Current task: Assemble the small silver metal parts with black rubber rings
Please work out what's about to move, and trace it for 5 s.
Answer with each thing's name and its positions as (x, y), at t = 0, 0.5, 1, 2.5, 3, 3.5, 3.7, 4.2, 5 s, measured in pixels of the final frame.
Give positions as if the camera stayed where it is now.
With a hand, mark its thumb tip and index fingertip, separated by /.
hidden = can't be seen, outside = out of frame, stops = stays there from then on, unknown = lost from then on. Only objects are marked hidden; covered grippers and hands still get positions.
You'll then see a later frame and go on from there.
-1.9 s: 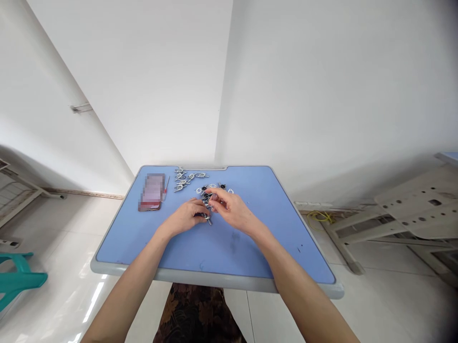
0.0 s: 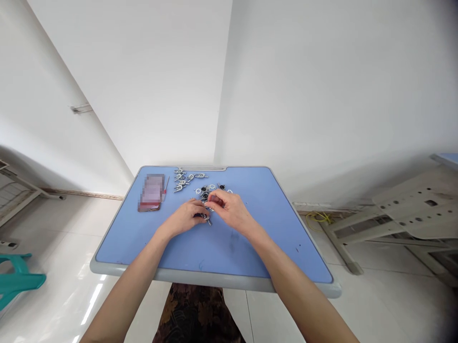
right hand: (208, 202)/(209, 205) (211, 199)/(205, 197) (209, 202)/(211, 202) (205, 204)/(199, 203) (203, 203)/(200, 204) (207, 202)/(199, 200) (207, 202)/(201, 204) (207, 200)/(204, 202) (213, 199)/(210, 201)

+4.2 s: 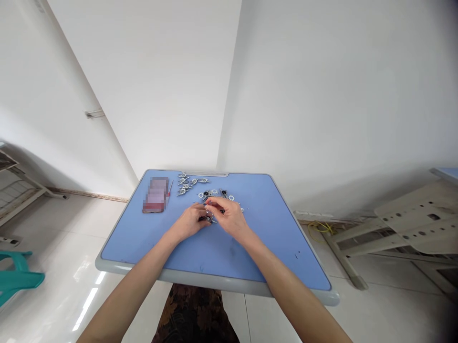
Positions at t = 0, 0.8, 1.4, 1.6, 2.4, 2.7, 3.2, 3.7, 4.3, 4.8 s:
right hand: (210, 204)/(206, 205) (215, 203)/(213, 205) (213, 204)/(209, 202) (213, 202)/(212, 203) (216, 202)/(211, 201) (215, 203)/(214, 206) (214, 204)/(210, 203) (211, 206)/(205, 206) (209, 206)/(204, 209) (215, 199)/(213, 198)

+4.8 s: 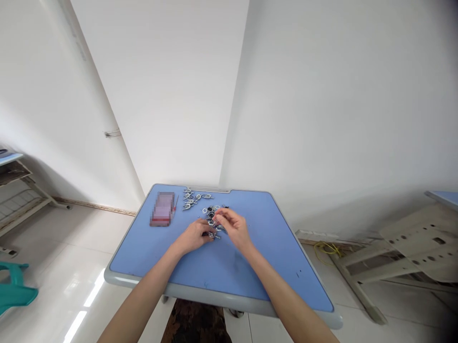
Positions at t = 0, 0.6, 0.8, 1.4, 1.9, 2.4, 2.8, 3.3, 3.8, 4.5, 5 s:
silver metal fitting with black center: (213, 234) (193, 215) (190, 211) (189, 201) (189, 206) stops
thin metal screwdriver: (216, 220) (254, 215) (255, 215) (254, 214) (255, 215) (255, 216) (254, 215) (254, 215) (261, 214) stops
silver metal fitting with black center: hidden (212, 217) (212, 217) (212, 217) (212, 217) (212, 217) (211, 218) (207, 219) (212, 245) stops
left hand: (213, 238)/(217, 235) (192, 217)/(195, 213) (189, 214)/(192, 210) (188, 212)/(197, 204) (196, 219)/(207, 215) (200, 218)/(205, 216) (206, 220)/(208, 221) (200, 221)/(202, 224) (205, 243)/(206, 247) (197, 220)/(199, 219) (202, 223)/(203, 221)
right hand: (219, 215)/(217, 214) (257, 200)/(257, 202) (257, 200)/(257, 202) (256, 200)/(256, 202) (256, 201)/(257, 202) (256, 201)/(257, 203) (257, 201)/(257, 204) (256, 201)/(257, 204) (262, 200)/(262, 203) (259, 201)/(260, 204) (258, 202)/(258, 203)

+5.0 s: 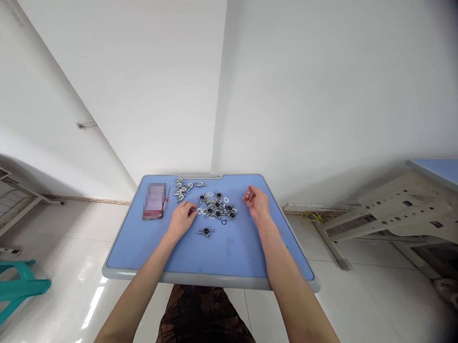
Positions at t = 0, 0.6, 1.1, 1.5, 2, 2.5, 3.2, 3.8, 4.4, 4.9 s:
left hand: (195, 211)/(197, 210) (196, 212)/(199, 210) (194, 210)/(197, 209) (194, 210)/(197, 209) (193, 209)/(196, 209) (193, 209)/(196, 209) (206, 217)/(205, 217) (201, 214)/(202, 215) stops
right hand: (249, 186)/(249, 188) (246, 185)/(247, 188) (227, 212)/(226, 214) (239, 217)/(236, 214) (243, 212)/(240, 211) (238, 215)/(237, 216) (236, 214)/(237, 214) (235, 209)/(236, 211) (229, 199)/(229, 202) (225, 202)/(225, 204)

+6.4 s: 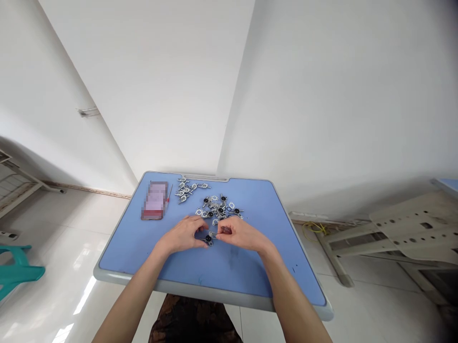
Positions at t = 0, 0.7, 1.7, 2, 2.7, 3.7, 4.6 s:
black rubber ring: (228, 230) (228, 230) (228, 230) (228, 231) (227, 233) (213, 239) (209, 237)
left hand: (208, 244)/(208, 232) (203, 240)/(206, 238) (200, 236)/(200, 235) stops
right hand: (219, 237)/(225, 241) (219, 240)/(222, 245) (231, 225)/(230, 229) (218, 238)/(221, 241) (232, 231)/(231, 233) (220, 240)/(221, 248) (213, 233)/(218, 241)

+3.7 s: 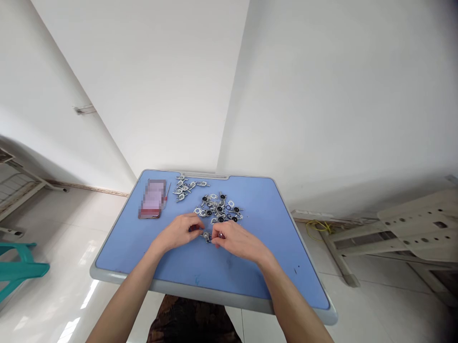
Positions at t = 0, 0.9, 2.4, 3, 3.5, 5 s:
thin metal screwdriver: hidden hidden (230, 220) (215, 221) (212, 220) (224, 210)
left hand: (201, 230)/(204, 232) (198, 232)/(204, 233) (206, 233)/(211, 229) (206, 232)/(210, 229) (207, 232)/(212, 229) (195, 223)/(203, 221)
right hand: (217, 239)/(218, 247) (210, 232)/(216, 240) (220, 208)/(217, 209) (214, 207)/(215, 216) (213, 210)/(213, 219) (225, 202)/(225, 214)

